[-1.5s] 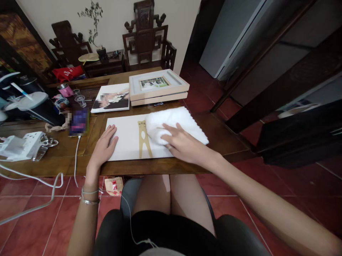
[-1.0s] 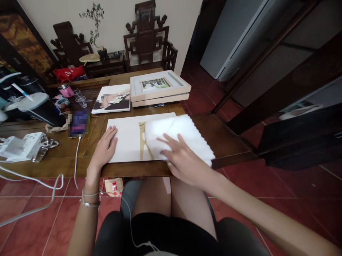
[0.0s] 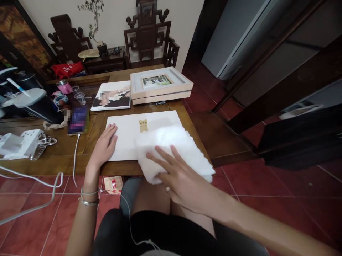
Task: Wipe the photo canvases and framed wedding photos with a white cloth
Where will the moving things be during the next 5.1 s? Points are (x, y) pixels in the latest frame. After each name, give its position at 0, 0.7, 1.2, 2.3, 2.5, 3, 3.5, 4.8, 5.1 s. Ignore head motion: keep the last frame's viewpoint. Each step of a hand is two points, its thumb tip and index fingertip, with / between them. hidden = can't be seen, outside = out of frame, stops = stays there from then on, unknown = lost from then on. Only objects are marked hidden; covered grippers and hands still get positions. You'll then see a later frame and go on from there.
white cloth: (172, 153) (157, 135) (151, 128) (141, 119) (145, 140) (142, 119) (148, 155) (121, 115) (148, 112)
right hand: (171, 183)/(156, 182) (146, 158)/(137, 154) (145, 145)/(135, 141) (127, 133)/(123, 129) (129, 165)/(127, 160) (130, 134)/(125, 129) (138, 185)/(132, 179) (113, 121)/(112, 124) (144, 120)/(140, 123)

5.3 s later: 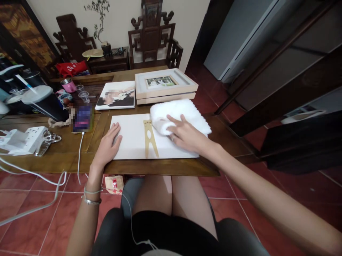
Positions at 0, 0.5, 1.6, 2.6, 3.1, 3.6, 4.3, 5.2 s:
white cloth: (179, 119) (185, 126) (178, 110) (176, 114) (193, 151) (174, 108) (188, 131) (160, 125)
right hand: (172, 132)/(166, 134) (179, 138)/(172, 144) (173, 120)/(175, 122) (168, 126)/(163, 128) (191, 179)/(184, 185) (167, 120)/(164, 123) (181, 147)/(175, 154) (154, 142)/(145, 141)

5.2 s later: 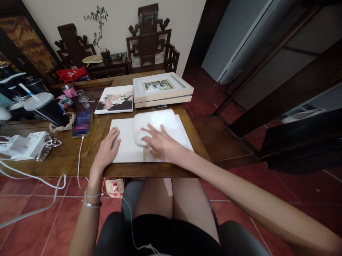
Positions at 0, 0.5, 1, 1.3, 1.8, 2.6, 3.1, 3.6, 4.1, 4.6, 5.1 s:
white cloth: (157, 128) (159, 146) (149, 120) (147, 140) (148, 126) (149, 124) (132, 116) (184, 134) (175, 116) (188, 150) (177, 117)
right hand: (152, 145)/(143, 144) (146, 173)/(136, 166) (139, 136)/(131, 131) (133, 165)/(129, 160) (136, 142)/(130, 137) (142, 140)/(136, 139) (125, 124)/(122, 126) (183, 158)/(175, 162) (164, 128)/(161, 130) (185, 176)/(176, 180) (167, 127)/(163, 128)

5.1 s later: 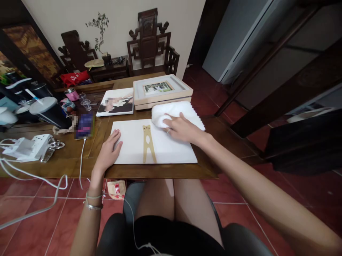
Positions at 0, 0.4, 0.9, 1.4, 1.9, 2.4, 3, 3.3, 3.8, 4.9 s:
white cloth: (176, 118) (190, 154) (175, 117) (192, 153) (176, 121) (190, 151) (166, 125) (166, 152) (155, 122) (152, 131)
right hand: (167, 128)/(163, 129) (187, 181)/(181, 185) (165, 127)/(162, 130) (188, 182)/(183, 187) (165, 132)/(161, 133) (189, 179)/(182, 184) (154, 137)/(148, 136) (158, 179)/(149, 178) (145, 133)/(138, 130) (139, 149)/(133, 144)

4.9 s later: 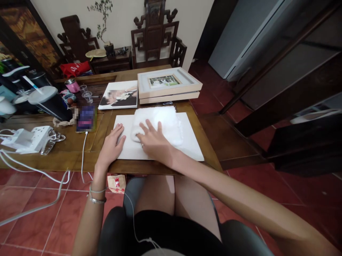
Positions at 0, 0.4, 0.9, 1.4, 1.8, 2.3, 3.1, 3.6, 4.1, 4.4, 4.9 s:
white cloth: (157, 126) (160, 153) (139, 130) (157, 131) (129, 113) (183, 117) (188, 109) (206, 164) (186, 112) (192, 131) (190, 137)
left hand: (126, 136)/(127, 127) (126, 136)/(127, 127) (109, 127)/(117, 119) (125, 133)/(127, 128) (124, 134)/(128, 131) (124, 135)/(126, 128) stops
right hand: (143, 144)/(136, 140) (144, 179)/(139, 175) (126, 152)/(121, 150) (148, 145)/(140, 143) (119, 121)/(116, 123) (172, 129)/(171, 131) (180, 120)/(186, 122) (209, 192)/(200, 201) (176, 124)/(171, 127) (183, 152)/(176, 154) (181, 150)/(174, 155)

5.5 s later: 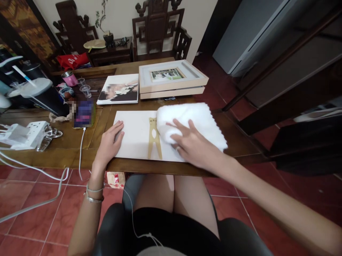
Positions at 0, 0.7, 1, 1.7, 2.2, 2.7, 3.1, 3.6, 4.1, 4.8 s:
white cloth: (190, 127) (182, 120) (166, 127) (162, 117) (156, 158) (153, 114) (153, 157) (150, 118) (150, 149) hidden
left hand: (124, 133)/(127, 125) (124, 133)/(127, 125) (124, 132)/(126, 125) (124, 133)/(127, 125) (124, 133)/(128, 125) (124, 133)/(127, 125) (123, 133)/(128, 125) (119, 127)/(124, 121) (110, 127)/(123, 122) (124, 133)/(127, 127)
right hand: (178, 148)/(170, 149) (167, 129)/(159, 131) (152, 150)/(144, 145) (151, 131)/(143, 127) (136, 181)/(134, 177) (140, 127)/(134, 122) (134, 180)/(132, 177) (133, 131)/(128, 126) (141, 170)/(132, 167) unknown

